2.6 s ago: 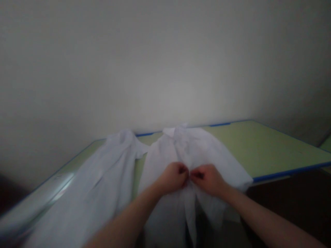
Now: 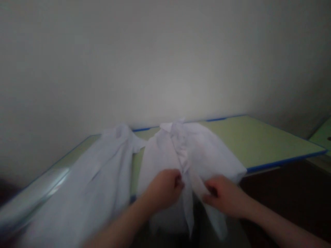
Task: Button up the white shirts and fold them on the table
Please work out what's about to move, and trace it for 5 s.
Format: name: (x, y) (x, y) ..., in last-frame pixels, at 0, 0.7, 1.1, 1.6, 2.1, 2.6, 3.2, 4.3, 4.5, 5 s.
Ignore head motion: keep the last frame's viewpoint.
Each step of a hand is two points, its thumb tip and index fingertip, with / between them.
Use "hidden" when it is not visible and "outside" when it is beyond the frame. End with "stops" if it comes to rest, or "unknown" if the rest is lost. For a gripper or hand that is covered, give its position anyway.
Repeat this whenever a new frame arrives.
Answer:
white collared shirt: (185, 167) (185, 169) (188, 173) stops
left hand: (183, 184)/(180, 185) (188, 201)/(188, 205) (200, 209)/(200, 202) (199, 209)/(199, 211) (200, 215)/(201, 218) (199, 214)/(199, 218) (201, 218)/(205, 218) (196, 210)/(198, 210) (197, 209)/(198, 209) (191, 208)/(191, 205)
right hand: (206, 199)/(211, 200) (209, 203)/(216, 208) (203, 208)/(203, 211) (205, 210)/(207, 212) (205, 216)/(207, 220) (207, 225)/(202, 225) (201, 219)/(204, 222) (202, 215)/(204, 220) (203, 212)/(204, 217) (201, 214)/(201, 215)

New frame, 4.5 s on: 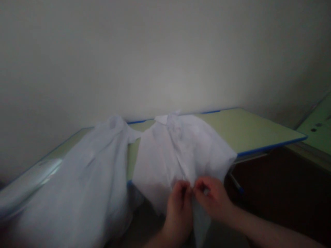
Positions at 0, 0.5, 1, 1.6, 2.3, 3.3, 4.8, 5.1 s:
left hand: (190, 189)/(192, 189) (185, 189)/(185, 187) (154, 202)/(163, 194) (175, 185)/(174, 186) (156, 115)/(160, 115) (187, 136)/(185, 138) (183, 137)/(183, 137) (183, 138)/(184, 139)
right hand: (196, 191)/(197, 195) (194, 193)/(194, 195) (230, 147)/(229, 145) (217, 156)/(216, 151) (201, 193)/(188, 182) (191, 130)/(189, 130) (188, 138)/(187, 137) (189, 138)/(185, 138)

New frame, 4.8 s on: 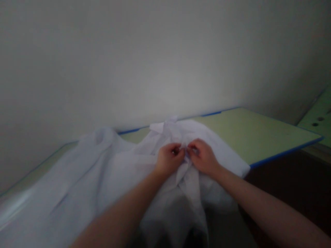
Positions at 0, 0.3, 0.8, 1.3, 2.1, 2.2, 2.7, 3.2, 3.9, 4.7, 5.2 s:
white collared shirt: (181, 172) (181, 172) (181, 173) (181, 174) (181, 174) (180, 174) (181, 174) (181, 175) (182, 179) (192, 183) (190, 181)
left hand: (184, 150)/(183, 149) (184, 151)/(185, 151) (186, 155)/(188, 153) (185, 152)/(187, 151) (184, 155)/(182, 154) (182, 153)/(181, 153) (186, 161)/(184, 160) (184, 162)/(183, 161) (171, 144)/(171, 142) (230, 144)/(233, 142) (218, 135)/(217, 134)
right hand: (190, 151)/(189, 150) (190, 151)/(187, 151) (191, 151)/(188, 145) (190, 152)/(189, 150) (189, 155)/(187, 152) (188, 156)/(187, 153) (188, 156)/(190, 157) (187, 157)/(189, 157) (230, 151)/(229, 148) (236, 150)/(232, 145) (294, 161)/(281, 159)

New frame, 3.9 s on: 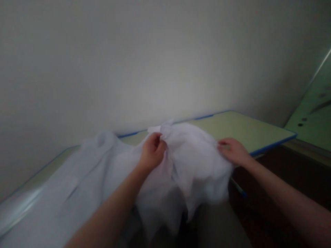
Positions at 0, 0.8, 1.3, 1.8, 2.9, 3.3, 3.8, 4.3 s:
left hand: (166, 142)/(166, 140) (217, 141)/(219, 139) (206, 134)/(206, 133) (196, 150)/(189, 151) unknown
right hand: (218, 148)/(219, 146) (221, 145)/(218, 142) (268, 152)/(260, 151) unknown

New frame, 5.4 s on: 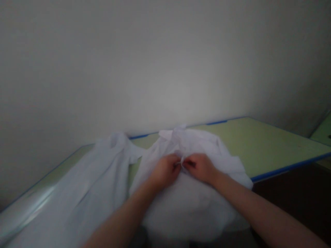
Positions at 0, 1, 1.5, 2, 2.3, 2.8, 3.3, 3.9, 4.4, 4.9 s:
left hand: (179, 166)/(182, 167) (181, 160)/(181, 168) (183, 162)/(184, 167) (178, 160)/(181, 162) (181, 160)/(184, 161) (181, 164)/(185, 165) (181, 162)/(179, 168) (175, 161)/(174, 167) outside (156, 146)/(153, 148)
right hand: (185, 165)/(184, 166) (184, 164)/(187, 166) (185, 163)/(186, 165) (185, 166)/(185, 165) (182, 171)/(187, 166) (184, 165)/(184, 166) (184, 167)/(183, 167) (190, 174)/(187, 167) (235, 189)/(229, 189) (207, 148)/(209, 146)

